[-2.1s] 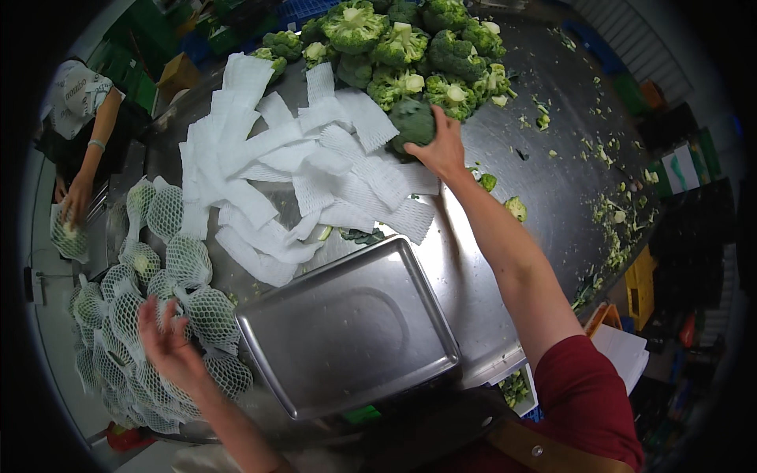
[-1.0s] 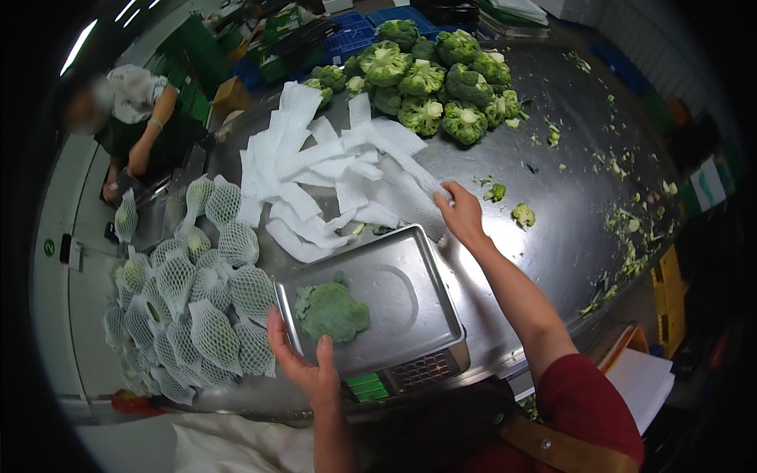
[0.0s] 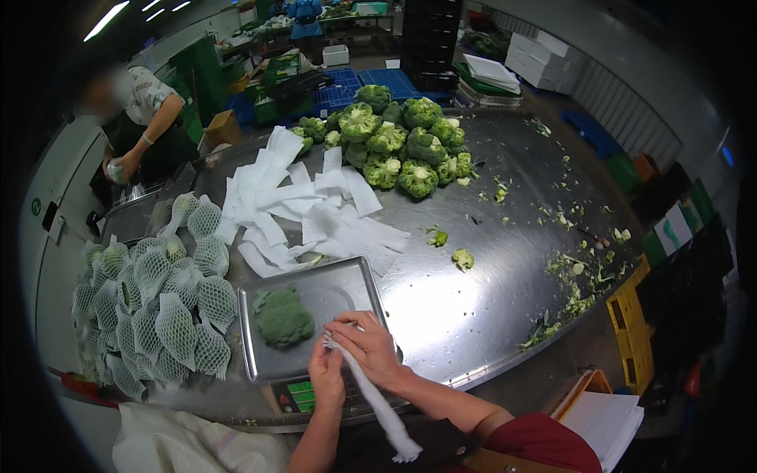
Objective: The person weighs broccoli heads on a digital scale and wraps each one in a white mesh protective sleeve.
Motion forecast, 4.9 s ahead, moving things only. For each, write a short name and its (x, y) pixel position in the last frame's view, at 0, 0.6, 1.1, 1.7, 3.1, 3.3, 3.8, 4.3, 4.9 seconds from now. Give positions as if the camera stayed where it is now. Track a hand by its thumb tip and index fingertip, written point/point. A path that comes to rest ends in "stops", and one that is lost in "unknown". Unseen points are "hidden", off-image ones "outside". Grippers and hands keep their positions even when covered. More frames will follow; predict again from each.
broccoli head: (284, 317) (284, 317) (273, 319) (306, 385) hidden hidden hidden hidden hidden
broccoli head: (418, 179) (418, 179) (418, 179) (418, 179) (413, 176) (416, 183) (319, 307) (308, 313) (307, 313)
white mesh sleeve: (373, 396) (322, 401) (280, 335) (302, 386) hidden hidden hidden hidden hidden
white mesh sleeve: hidden hidden hidden (379, 233) (379, 233) (379, 233) (379, 233) (387, 233) (367, 360)
left hand: (336, 349)/(335, 331) (313, 390)/(325, 388) (249, 326)/(257, 321) (281, 358)/(299, 349) (99, 282)/(100, 282) (137, 268)/(138, 261) (324, 322)/(300, 281) (323, 327)/(293, 289) (374, 349)/(390, 344)
right hand: (340, 335)/(334, 326) (335, 361)/(320, 364) (303, 316)/(299, 298) (328, 343)/(309, 353) (416, 185)/(423, 169) (421, 187)/(425, 174) (366, 275)/(364, 265) (401, 255)/(404, 250) (386, 314)/(385, 293)

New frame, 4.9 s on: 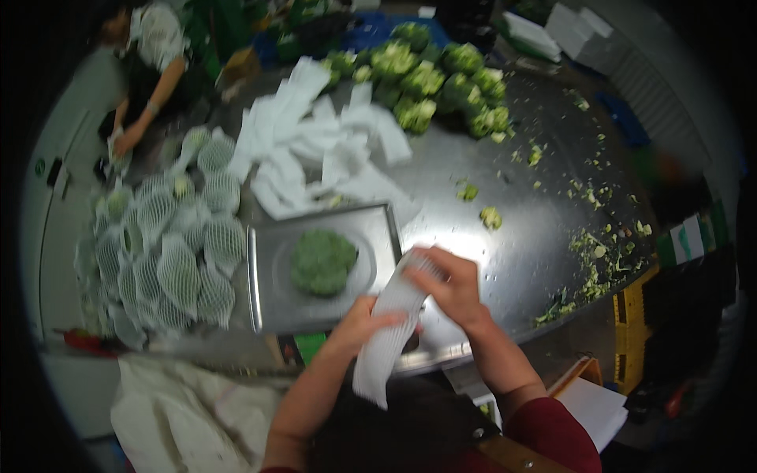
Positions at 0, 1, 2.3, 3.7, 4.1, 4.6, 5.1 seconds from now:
broccoli head: (323, 261) (323, 261) (186, 199) (186, 153) stops
broccoli head: (461, 92) (461, 92) (461, 92) (320, 266) stops
white mesh sleeve: (390, 325) (354, 359) (183, 200) (186, 153) stops
white mesh sleeve: hidden (384, 189) (384, 189) (407, 167) (366, 297) (451, 355) (367, 343)
left hand: (396, 309)/(412, 305) (343, 340)/(347, 338) (178, 221)/(189, 208) (326, 270)/(305, 228) (379, 276)/(381, 265) (402, 296)/(396, 276) (337, 336)/(347, 328)
right hand: (415, 273)/(415, 248) (382, 295)/(362, 296) (421, 160)/(421, 151) (421, 208)/(426, 206) (392, 283)/(409, 223) (414, 265)/(410, 262) (390, 291)/(367, 295)

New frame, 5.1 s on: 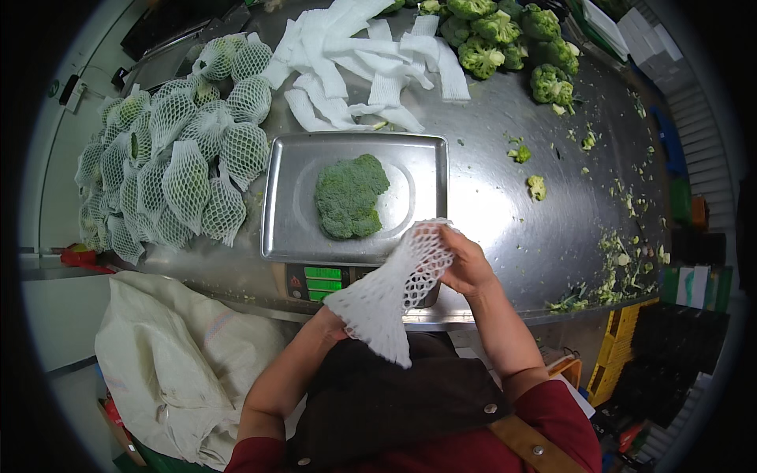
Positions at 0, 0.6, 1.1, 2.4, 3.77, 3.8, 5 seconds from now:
broccoli head: (351, 195) (334, 235) (300, 231) (231, 60) stops
broccoli head: (480, 57) (480, 57) (480, 57) (346, 168) (358, 150) (358, 150) (348, 147)
white mesh sleeve: (390, 290) (328, 280) (293, 240) (231, 60) stops
white mesh sleeve: hidden hidden hidden (434, 95) (429, 305) (432, 310) (344, 178)
left hand: (357, 275)/(370, 268) (258, 209)/(315, 196) (253, 219)/(274, 202) (356, 177)/(324, 129) (421, 249)/(404, 207) (420, 249)/(402, 205) (279, 151)/(306, 146)
right hand: (433, 238)/(404, 236) (379, 235)/(359, 242) (365, 215)/(351, 215) (430, 102)/(434, 85) (420, 230)/(422, 214) (416, 232)/(418, 217) (381, 150)/(378, 135)

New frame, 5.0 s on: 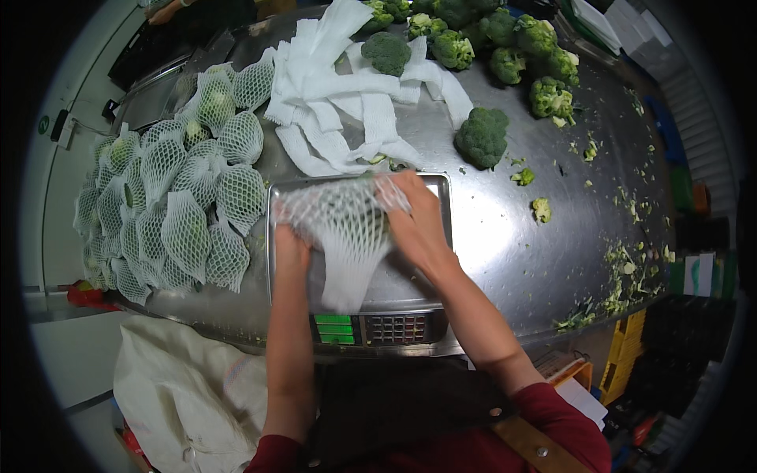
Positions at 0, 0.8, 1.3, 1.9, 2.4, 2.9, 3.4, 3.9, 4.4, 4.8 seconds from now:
broccoli head: (349, 203) (290, 234) (202, 115) (215, 114) stops
broccoli head: (481, 137) (481, 137) (483, 133) (373, 192) (350, 221) stops
white mesh sleeve: (347, 228) (280, 235) (202, 116) (215, 114) stops
white mesh sleeve: (450, 92) (450, 92) (450, 92) (450, 92) (457, 92) (382, 220) (422, 325) (496, 341) (387, 357) (372, 246)
left hand: (277, 201)/(304, 191) (258, 224)/(287, 197) (181, 139)/(195, 133) (377, 212)/(344, 155) (322, 222)/(304, 186) (348, 196)/(351, 172) (404, 281)/(420, 264) (453, 306)/(439, 258) (365, 296)/(379, 292) (315, 244)/(308, 225)
right hand: (384, 203)/(379, 185) (337, 239)/(320, 247) (479, 140)/(516, 114) (400, 210)/(415, 156) (470, 125)/(486, 112) (393, 304)/(398, 267) (461, 241)/(460, 221) (441, 274)/(442, 253) (420, 274)/(392, 278) (403, 214)/(395, 187)

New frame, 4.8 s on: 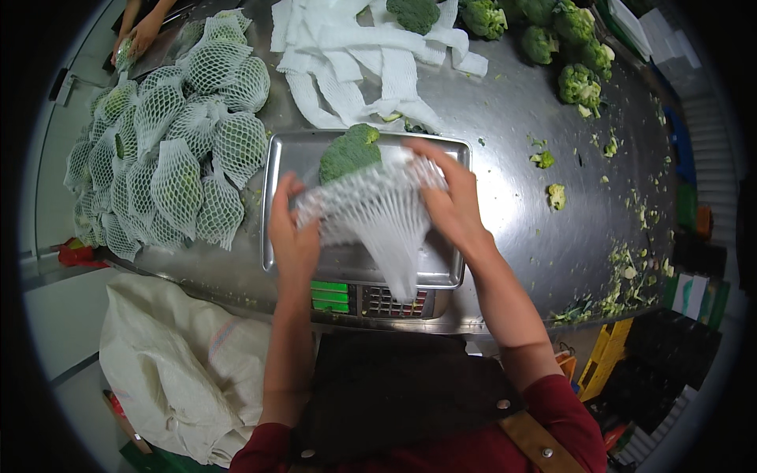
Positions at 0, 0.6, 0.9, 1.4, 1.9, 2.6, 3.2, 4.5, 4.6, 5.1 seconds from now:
broccoli head: (351, 160) (412, 261) (468, 297) (249, 256) (215, 204) (140, 65) (193, 30) hidden hidden hidden
broccoli head: (413, 12) (413, 12) (413, 12) (413, 12) (413, 12) (413, 12) (410, 3) (390, 167) stops
white mesh sleeve: (376, 213) (426, 281) (463, 305) (243, 270) (207, 211) (139, 67) (193, 30) hidden hidden hidden
white mesh sleeve: hidden hidden hidden hidden hidden (463, 44) (463, 44) (506, 188) (491, 246) (479, 333)
left hand: (312, 206)/(306, 184) (382, 218)/(409, 226) (433, 250)/(454, 252) (243, 241)/(252, 214) (189, 222)/(205, 192) (111, 103)/(126, 95) (177, 75)/(183, 63) (476, 251)/(462, 179) (474, 249)/(464, 210) (470, 283)/(477, 265)
right hand: (416, 180)/(409, 150) (489, 207)/(463, 215) (519, 267)/(492, 259) (349, 237)/(351, 211) (458, 178)/(492, 157) (509, 139)/(515, 127) (404, 24)/(434, 1) (491, 181)/(501, 171) (472, 227)/(479, 209) (515, 259)/(509, 244)

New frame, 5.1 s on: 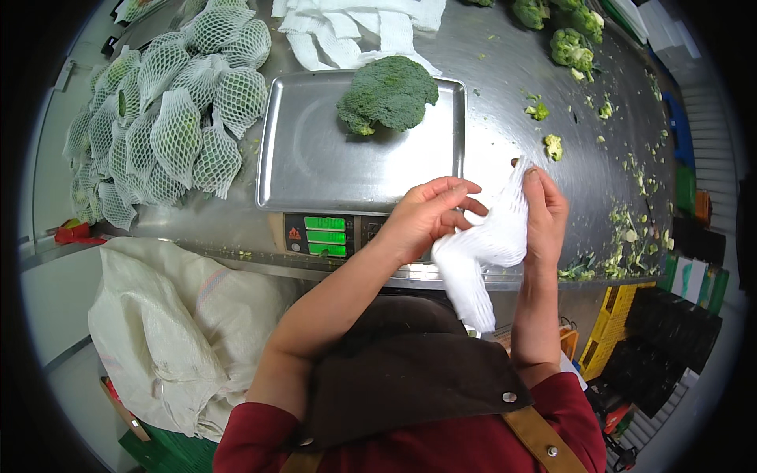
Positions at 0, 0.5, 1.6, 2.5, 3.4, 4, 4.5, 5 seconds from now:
broccoli head: (387, 96) (387, 96) (374, 177) (169, 86) hidden hidden hidden hidden
broccoli head: outside outside outside outside outside (339, 112) (395, 146) (445, 174)
white mesh sleeve: (485, 242) (507, 210) (377, 167) (173, 91) hidden hidden hidden hidden
left hand: (471, 200)/(477, 188) (411, 187)/(420, 183) (339, 118)/(380, 120) (157, 105)/(168, 98) (330, 14)/(352, 20) (291, 119)/(320, 96) (341, 145)/(359, 123) (424, 173)/(416, 136)
right hand: (514, 178)/(507, 167) (493, 182)/(471, 175) (448, 137)/(423, 146) (388, 61)/(383, 66) (500, 8)/outside (439, 115)/(440, 88) (439, 177)/(443, 132) (481, 194)/(494, 180)

